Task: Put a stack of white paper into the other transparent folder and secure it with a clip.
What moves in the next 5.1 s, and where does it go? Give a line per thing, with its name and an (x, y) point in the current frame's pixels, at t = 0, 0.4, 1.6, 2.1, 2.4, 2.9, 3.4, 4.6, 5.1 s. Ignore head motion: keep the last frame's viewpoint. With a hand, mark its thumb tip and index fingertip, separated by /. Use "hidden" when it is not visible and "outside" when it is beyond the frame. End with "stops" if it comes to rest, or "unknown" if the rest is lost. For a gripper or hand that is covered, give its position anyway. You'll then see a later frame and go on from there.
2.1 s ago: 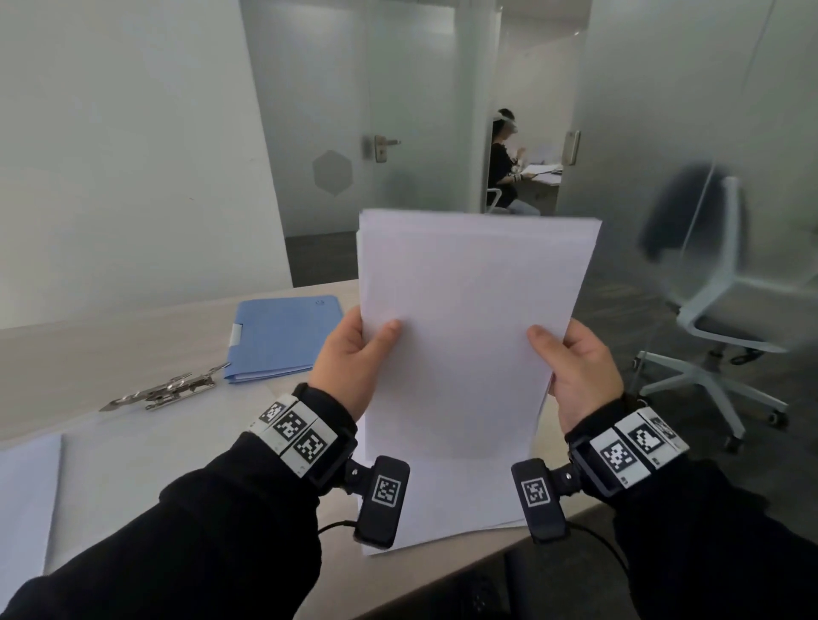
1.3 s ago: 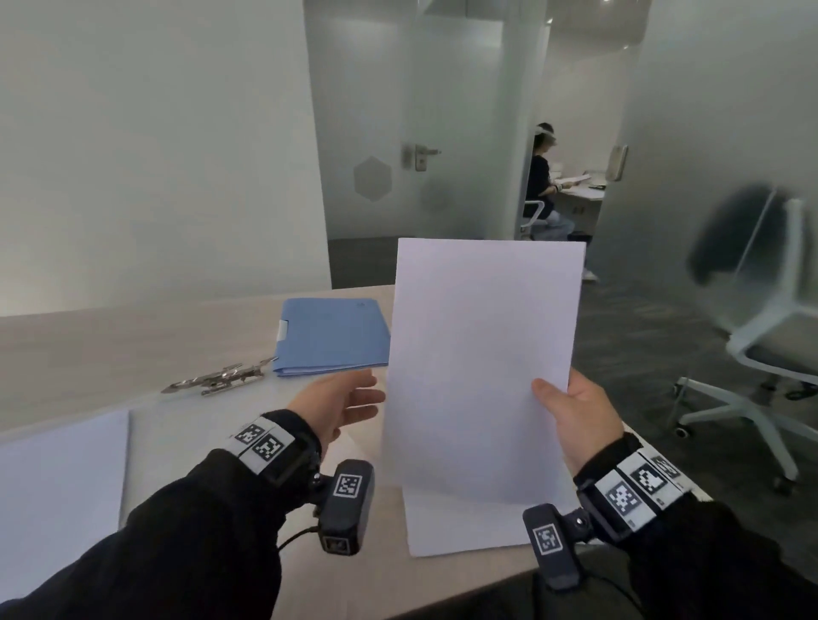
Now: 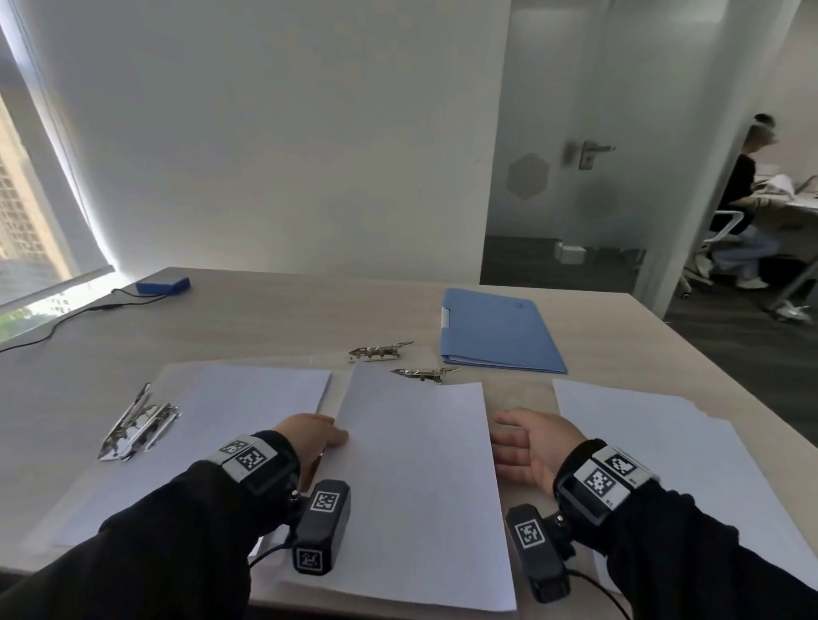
stack of white paper: (409, 476) (411, 462) (405, 469) (401, 473) (404, 471) (412, 459) (409, 457) (537, 359) hidden
transparent folder with metal clips: (307, 441) (307, 441) (307, 441) (307, 441) (307, 441) (307, 441) (311, 449) (470, 329) (518, 324)
left hand: (351, 441)/(341, 432) (350, 428)/(341, 420) (337, 399)/(338, 399) (339, 397)/(340, 390) (340, 398)/(341, 390) (341, 396)/(343, 392) (347, 397)/(341, 401) (430, 331)/(437, 324) (498, 355)/(475, 324)
right hand: (500, 414)/(493, 415) (495, 396)/(492, 396) (436, 344)/(433, 337) (401, 380)/(391, 374) (399, 379)/(387, 367) (484, 385)/(485, 386) (475, 440)/(462, 449) (613, 380)/(602, 368) (595, 318)/(570, 331)

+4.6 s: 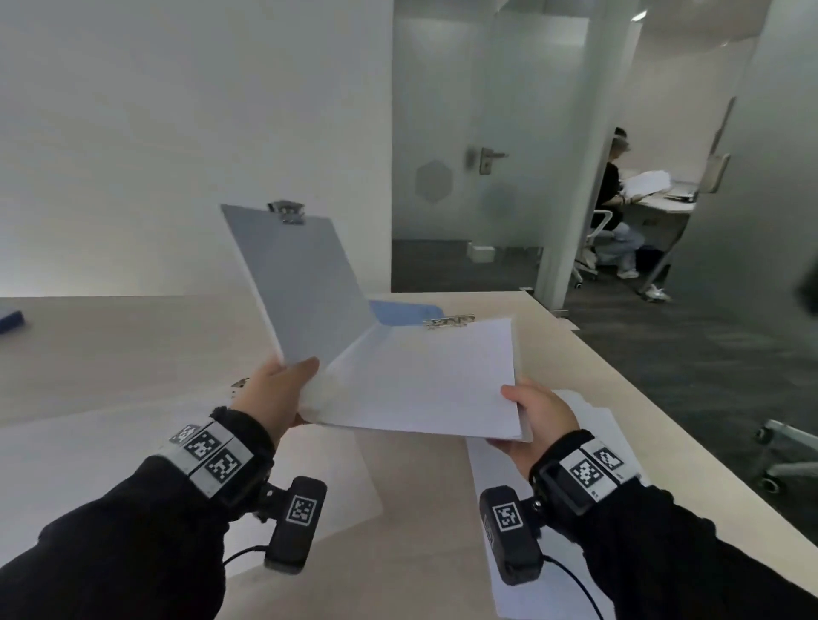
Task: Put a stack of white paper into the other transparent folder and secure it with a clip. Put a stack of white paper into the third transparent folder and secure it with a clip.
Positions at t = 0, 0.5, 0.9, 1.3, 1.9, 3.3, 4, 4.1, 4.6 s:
transparent folder with metal clips: (358, 352) (412, 341) (386, 333) stops
stack of white paper: (556, 492) (556, 492) (556, 492) (556, 492) (557, 517) (589, 367) (581, 486) (574, 482) (564, 491)
left hand: (313, 359)/(322, 350) (388, 378)/(371, 342) (370, 373)/(357, 336) (466, 418)/(467, 409) (517, 467)/(497, 440) (506, 358)/(515, 353) (482, 462)/(491, 436) (483, 469)/(497, 441) (494, 465)/(500, 432)
right hand: (502, 390)/(491, 380) (487, 325)/(466, 340) (523, 363)/(509, 369) (641, 411)/(626, 415) (671, 467)/(658, 468) (688, 369)/(675, 360) (671, 485)/(670, 491) (666, 482)/(664, 492) (645, 474)/(642, 476)

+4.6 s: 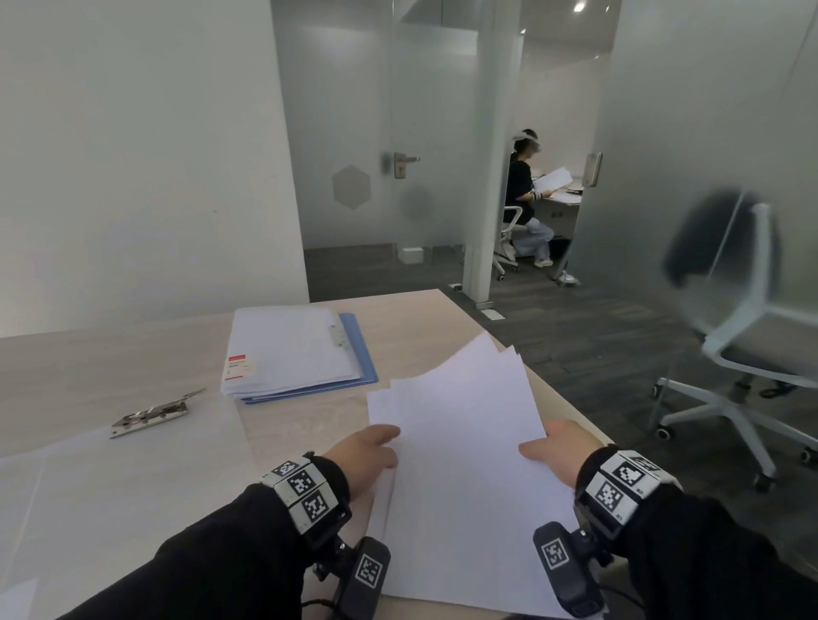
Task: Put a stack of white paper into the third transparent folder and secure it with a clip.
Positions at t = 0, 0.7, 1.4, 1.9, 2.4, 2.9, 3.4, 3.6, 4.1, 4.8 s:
stack of white paper: (463, 473) (468, 371) (472, 374) (297, 410) (27, 501) outside outside outside outside outside
left hand: (391, 460)/(399, 428) (400, 386)/(399, 371) (410, 403)/(416, 395) (206, 448)/(220, 439) outside outside outside outside outside outside
right hand: (522, 444)/(519, 446) (531, 398)/(523, 383) (512, 437)/(505, 423) (352, 428)/(338, 425) (83, 505)/(73, 505) outside outside outside outside outside

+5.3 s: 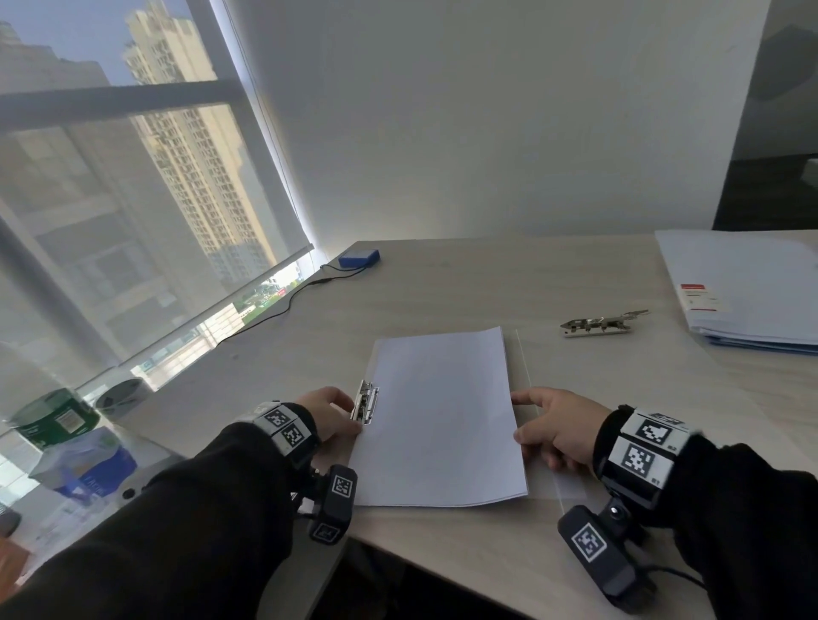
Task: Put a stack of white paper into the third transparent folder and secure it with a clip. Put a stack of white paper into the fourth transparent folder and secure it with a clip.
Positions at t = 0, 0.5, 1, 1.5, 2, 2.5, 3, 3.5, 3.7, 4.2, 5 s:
stack of white paper: (440, 415) (416, 397) stops
stack of white paper: outside outside outside hidden hidden hidden hidden outside outside (708, 516) (693, 478)
left hand: (362, 424)/(353, 411) (460, 401)/(467, 403) outside outside outside outside outside (647, 375)/(662, 383) (613, 385)/(628, 408) (539, 445)/(518, 425) (535, 374)/(535, 381)
right hand: (518, 435)/(503, 396) (592, 409)/(576, 408) outside unknown

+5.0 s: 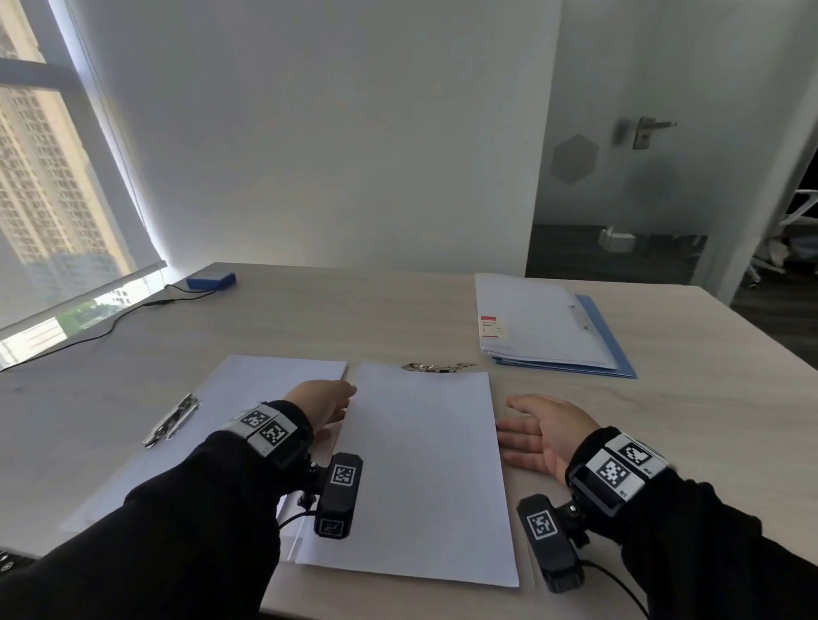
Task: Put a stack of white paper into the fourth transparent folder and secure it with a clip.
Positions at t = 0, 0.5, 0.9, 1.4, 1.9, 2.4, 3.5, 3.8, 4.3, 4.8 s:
stack of white paper: (236, 415) (236, 415) (236, 415) (236, 415) (236, 415) (236, 415) (336, 347) (394, 305) (486, 303) hidden
transparent folder with metal clips: (330, 441) (330, 441) (330, 441) (330, 441) (330, 441) (330, 441) (408, 357) (461, 324) (527, 366) (548, 376)
stack of white paper: (419, 463) (413, 465) (405, 463) (404, 461) (406, 462) (417, 474) (491, 371) (561, 344) (566, 378) hidden
left hand: (352, 392)/(351, 398) (349, 398)/(353, 401) (358, 400)/(362, 396) (358, 402)/(359, 396) (361, 402)/(360, 397) (365, 404)/(364, 400) (392, 375)/(409, 378) (393, 374)/(409, 407) (438, 422)/(470, 361) (468, 400)/(471, 400)
right hand: (509, 402)/(506, 402) (497, 375)/(491, 377) (461, 346)/(462, 347) (416, 369)/(407, 361) (426, 365)/(431, 348) (524, 406)/(512, 406) (550, 405)/(531, 383) (619, 392)/(602, 367) (630, 405)/(607, 377) (628, 390)/(612, 393)

